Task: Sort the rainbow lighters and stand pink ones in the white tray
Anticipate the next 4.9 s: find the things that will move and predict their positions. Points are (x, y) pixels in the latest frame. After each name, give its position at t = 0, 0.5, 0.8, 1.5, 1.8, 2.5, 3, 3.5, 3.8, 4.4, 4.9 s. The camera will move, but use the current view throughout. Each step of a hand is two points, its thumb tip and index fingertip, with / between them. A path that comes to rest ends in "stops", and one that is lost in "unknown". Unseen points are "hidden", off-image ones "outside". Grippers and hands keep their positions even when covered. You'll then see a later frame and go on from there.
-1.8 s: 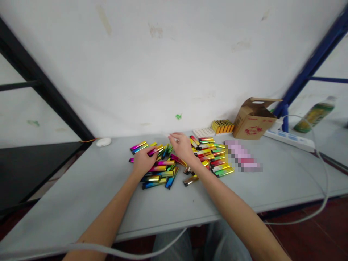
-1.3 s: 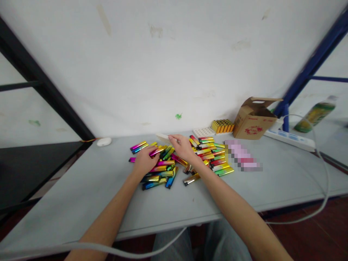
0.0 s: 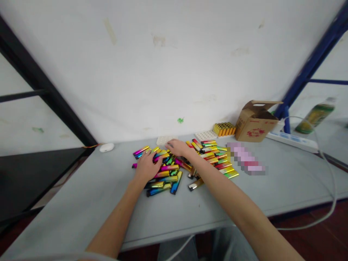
pink and gold lighter: (183, 165) (183, 165) (183, 165) (183, 165) (180, 162) (183, 159) (190, 152) (184, 159) (179, 163) stops
pile of pink and blue rainbow lighters: (160, 173) (160, 173) (160, 173) (157, 168) (157, 168) (156, 166) (155, 166) stops
left hand: (162, 157)/(159, 153) (160, 157)/(159, 153) (161, 154)/(161, 152) (177, 179)/(176, 157) (175, 178)/(176, 157) (175, 172)/(172, 156) (178, 174)/(176, 161) (176, 173)/(173, 160) (173, 167)/(168, 151) (179, 174)/(181, 163) (175, 172)/(178, 166)
right hand: (166, 146)/(167, 146) (175, 137)/(173, 135) (196, 153)/(192, 145) (194, 151)/(192, 148) (179, 167)/(180, 165) (180, 161)/(185, 165) (187, 154)/(191, 159) (178, 158)/(182, 162) (183, 156)/(180, 158) (194, 151)/(186, 149) (187, 156)/(182, 152)

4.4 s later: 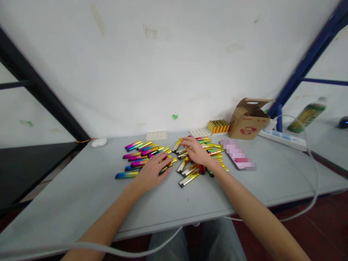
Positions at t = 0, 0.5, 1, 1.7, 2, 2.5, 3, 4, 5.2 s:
left hand: (170, 170)/(173, 160) (166, 168)/(170, 162) (165, 169)/(167, 156) (156, 157)/(156, 151) (165, 170)/(165, 155) (166, 169)/(164, 156) (166, 170)/(164, 154) (166, 168)/(166, 155) (171, 143)/(164, 141)
right hand: (186, 147)/(178, 146) (179, 152)/(175, 149) (178, 158)/(176, 157) (177, 160)/(174, 160) (184, 153)/(181, 148) (185, 155)/(183, 149) (187, 151)/(185, 145) (183, 155)/(182, 154) (184, 154)/(183, 153)

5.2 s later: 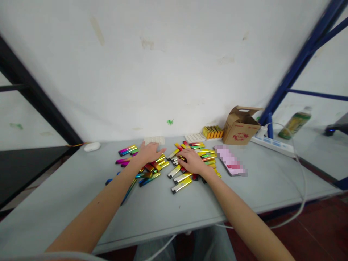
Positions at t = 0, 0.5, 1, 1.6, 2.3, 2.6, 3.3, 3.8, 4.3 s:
white plastic slotted tray: (154, 141) (163, 146) stops
left hand: (165, 149)/(159, 147) (171, 158)/(167, 153) (175, 153)/(170, 151) (149, 154)/(149, 152) (146, 156)/(146, 156) stops
right hand: (178, 160)/(177, 159) (178, 161)/(176, 159) (178, 159)/(177, 158) (179, 159)/(178, 159) (179, 158)/(177, 154) (170, 160)/(169, 158) (178, 160)/(175, 160) stops

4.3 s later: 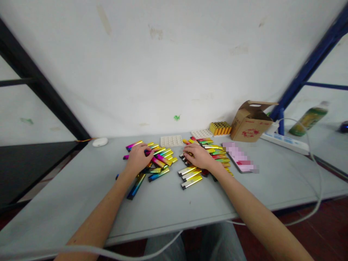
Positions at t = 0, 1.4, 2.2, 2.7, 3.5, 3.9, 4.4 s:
pink and gold lighter: (164, 159) (175, 148) (160, 146) (163, 150) (173, 160) (174, 161) (168, 156)
left hand: (154, 151)/(152, 153) (168, 153)/(167, 143) (160, 143)/(165, 145) (165, 148)/(169, 149) (177, 158)/(182, 163) (178, 159)/(181, 168) (173, 155)/(175, 157)
right hand: (185, 155)/(182, 154) (177, 153)/(174, 153) (179, 148)/(175, 153) (180, 148)/(175, 146) (177, 152)/(175, 156) (179, 153)/(178, 159) (187, 149)/(184, 146)

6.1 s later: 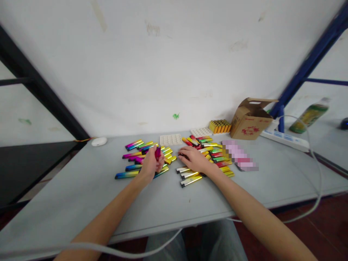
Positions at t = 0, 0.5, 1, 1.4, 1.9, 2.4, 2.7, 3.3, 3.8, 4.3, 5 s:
pink and gold lighter: (158, 154) (157, 154) (157, 155) (158, 154) (158, 153) (167, 150) (173, 153) (183, 130) (178, 132) stops
pink and gold lighter: hidden hidden hidden hidden hidden hidden hidden hidden hidden (163, 159) (170, 140)
left hand: (158, 144)/(159, 159) (155, 140)/(159, 159) (156, 143)/(158, 159) (157, 144)/(160, 159) (156, 142)/(161, 156) (173, 151)/(171, 150) (180, 158)/(179, 158) (168, 147)/(171, 153) (162, 145)/(165, 151) (148, 143)/(147, 137) (158, 138)/(159, 137)
right hand: (179, 157)/(178, 157) (179, 158)/(178, 157) (179, 158)/(178, 157) (179, 158)/(178, 157) (179, 158)/(178, 158) (180, 149)/(175, 149) (174, 151)/(173, 156) (185, 127)/(186, 124) (181, 130)/(178, 126) (171, 150)/(168, 145) (173, 144)/(170, 145)

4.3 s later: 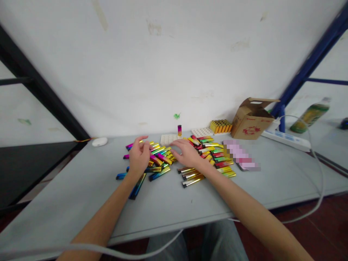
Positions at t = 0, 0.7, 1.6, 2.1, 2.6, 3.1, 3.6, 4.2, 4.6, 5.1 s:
pink and gold lighter: (164, 159) (171, 140) (166, 142) (165, 143) (165, 147) stops
left hand: (149, 143)/(148, 137) (159, 138)/(160, 137) (167, 139)/(169, 140) (169, 141)/(171, 138) (163, 135)/(166, 151) (164, 135)/(169, 152) (166, 135)/(167, 154) (166, 139)/(166, 153) stops
right hand: (172, 150)/(169, 145) (174, 144)/(171, 145) (183, 140)/(179, 143) (197, 129)/(178, 135) (179, 154)/(180, 153) stops

